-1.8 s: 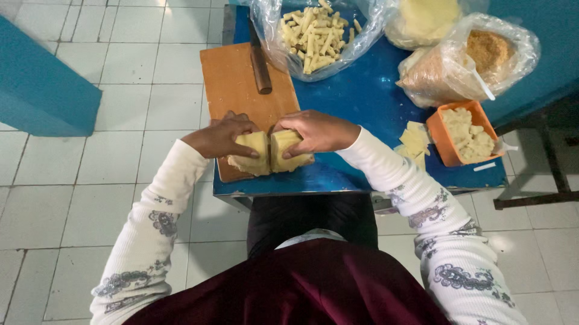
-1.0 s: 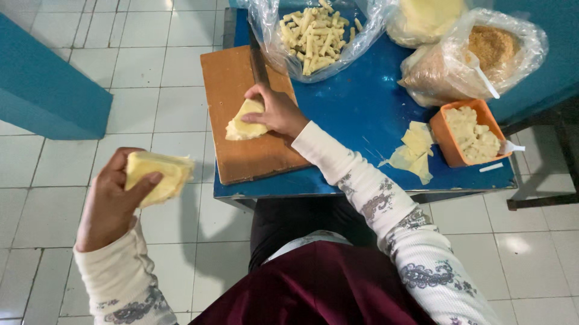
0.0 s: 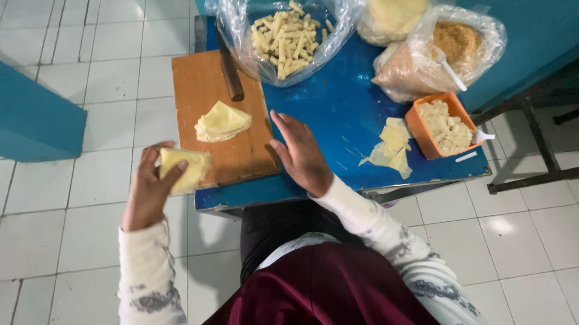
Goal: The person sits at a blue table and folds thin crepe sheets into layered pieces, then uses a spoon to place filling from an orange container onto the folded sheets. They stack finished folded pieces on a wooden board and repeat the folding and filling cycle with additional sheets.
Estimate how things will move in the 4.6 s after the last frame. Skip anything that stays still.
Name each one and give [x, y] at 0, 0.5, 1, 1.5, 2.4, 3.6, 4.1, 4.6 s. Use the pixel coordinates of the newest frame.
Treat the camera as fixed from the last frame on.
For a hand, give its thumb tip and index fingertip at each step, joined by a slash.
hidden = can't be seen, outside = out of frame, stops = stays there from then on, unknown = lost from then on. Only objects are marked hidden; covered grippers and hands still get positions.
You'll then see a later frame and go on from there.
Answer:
stack of crepe sheets: [185, 170] [315, 154] [321, 144] [313, 147] [309, 155] [315, 160] stops
thin crepe sheet: hidden hidden hidden hidden hidden [333, 103] [324, 126] [327, 125]
left hand: [189, 164]/[182, 147] [314, 153]/[313, 129] [308, 150]/[315, 141] [315, 154]/[311, 143] [302, 166]/[299, 154] [309, 161]/[304, 153] [304, 162]/[303, 152] [307, 162]/[308, 155]
right hand: [269, 141]/[272, 109] [323, 166]/[322, 127] [331, 153]/[341, 127] [325, 147]/[325, 145] [318, 164]/[320, 152] [336, 108]/[335, 105] [330, 133]/[327, 124] [334, 138]/[329, 143]

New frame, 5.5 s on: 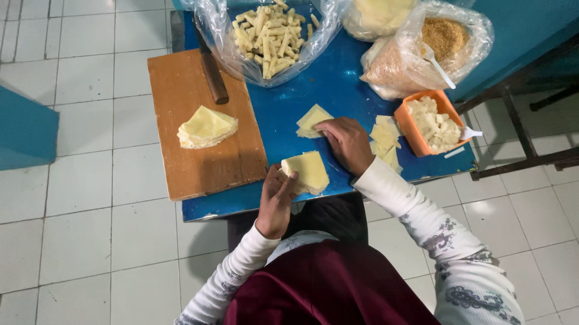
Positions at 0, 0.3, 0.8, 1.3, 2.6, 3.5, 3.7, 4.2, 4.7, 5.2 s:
thin crepe sheet: hidden hidden hidden hidden [337, 114] [320, 137] [320, 137] hidden hidden hidden
thin crepe sheet: hidden hidden hidden hidden hidden hidden hidden [342, 129] [318, 143] [318, 140]
left hand: [292, 174]/[295, 166] [293, 171]/[294, 163] [288, 168]/[294, 162] [306, 167]/[300, 155] [296, 169]/[291, 160] [296, 170]/[292, 160] [300, 170]/[294, 161] [291, 174]/[287, 159] [288, 174]/[286, 165] [302, 171]/[294, 161]
right hand: [325, 131]/[317, 127] [327, 139]/[320, 136] [320, 152]/[318, 147] [316, 166]/[314, 162] [345, 112]/[343, 108] [308, 183]/[312, 165] [308, 172]/[310, 170] [351, 124]/[352, 123] [320, 163]/[320, 154] [314, 171]/[315, 171]

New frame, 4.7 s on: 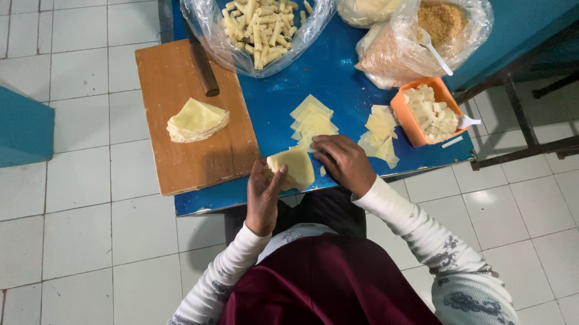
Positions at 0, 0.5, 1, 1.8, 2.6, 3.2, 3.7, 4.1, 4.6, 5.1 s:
stack of crepe sheets: [292, 169] [299, 164] [305, 160] [304, 163] [287, 171] [294, 162] [286, 168] [230, 153] [223, 155] [223, 155]
thin crepe sheet: hidden hidden hidden [311, 152] [315, 140] [318, 138] hidden hidden hidden hidden
thin crepe sheet: hidden hidden hidden hidden hidden hidden [337, 134] [316, 147] stops
left hand: [284, 167]/[282, 157] [297, 163]/[289, 154] [307, 161]/[295, 152] [301, 161]/[294, 151] [278, 173]/[273, 161] [291, 166]/[288, 151] [276, 167]/[274, 157] [222, 152]/[206, 135] [237, 161]/[225, 141] [314, 183]/[311, 164]
right hand: [316, 155]/[316, 146] [310, 164]/[311, 163] [317, 160]/[313, 161] [324, 149]/[320, 154] [321, 154]/[320, 150] [302, 169]/[307, 161] [343, 124]/[339, 122] [323, 162]/[320, 155] [327, 176]/[318, 165] [380, 142]/[381, 138]

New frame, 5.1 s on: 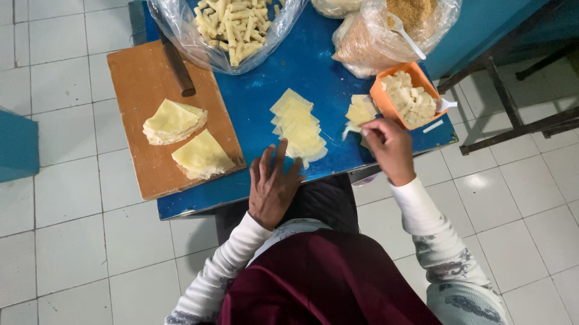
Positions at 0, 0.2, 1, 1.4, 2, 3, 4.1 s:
thin crepe sheet: [355, 131] [357, 135] [334, 151] [316, 179] [304, 149] stops
left hand: [301, 177]/[297, 159] [300, 172]/[296, 159] [335, 143]/[343, 138] [310, 177]/[307, 170] [312, 175]/[314, 151] [319, 182]/[312, 154] [298, 179]/[293, 154]
right hand: [365, 132]/[365, 129] [373, 120]/[368, 122] [350, 152]/[346, 145] [326, 168]/[327, 165] [322, 150]/[323, 147] [322, 152]/[321, 149] [323, 129]/[323, 126]

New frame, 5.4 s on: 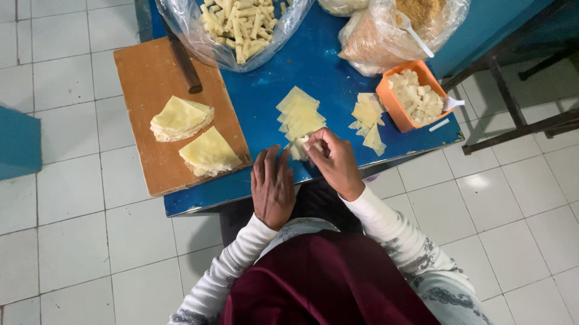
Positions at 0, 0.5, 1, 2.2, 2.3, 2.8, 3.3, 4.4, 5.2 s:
left hand: [289, 171]/[285, 149] [318, 179]/[312, 152] [319, 179]/[313, 152] [316, 176]/[308, 149] [312, 172]/[301, 144] [309, 171]/[298, 142] [307, 161]/[299, 149] [313, 159]/[299, 144] [313, 163]/[299, 147]
right hand: [307, 146]/[311, 144] [322, 147]/[327, 146] [359, 124]/[362, 110] [349, 132]/[338, 114] [339, 143]/[318, 125] [336, 136]/[317, 121] [334, 136]/[301, 124] [329, 103]/[307, 95] [320, 86]/[290, 73]

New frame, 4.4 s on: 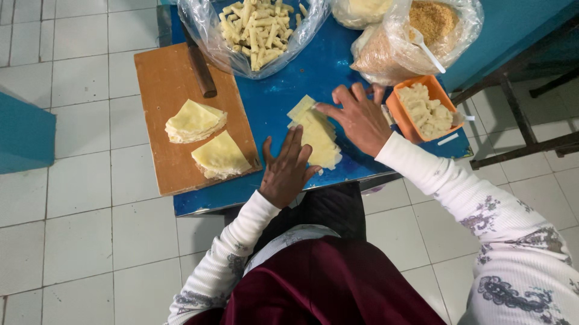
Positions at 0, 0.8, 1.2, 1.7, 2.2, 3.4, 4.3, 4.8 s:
white plastic spoon: [427, 51] [427, 51] [427, 51] [427, 51] [427, 51] [437, 46] [335, 157] [435, 52]
left hand: [320, 167]/[307, 151] [320, 171]/[307, 154] [321, 170]/[308, 155] [320, 172]/[308, 157] [313, 173]/[306, 153] [303, 168]/[294, 156] [298, 162]/[294, 162] [303, 160]/[301, 161]
right hand: [339, 112]/[317, 103] [331, 95]/[302, 82] [310, 96]/[305, 94] [326, 102]/[297, 94] [354, 107]/[324, 99] [453, 56]/[450, 50] [354, 160]/[349, 155] [453, 74]/[448, 67]

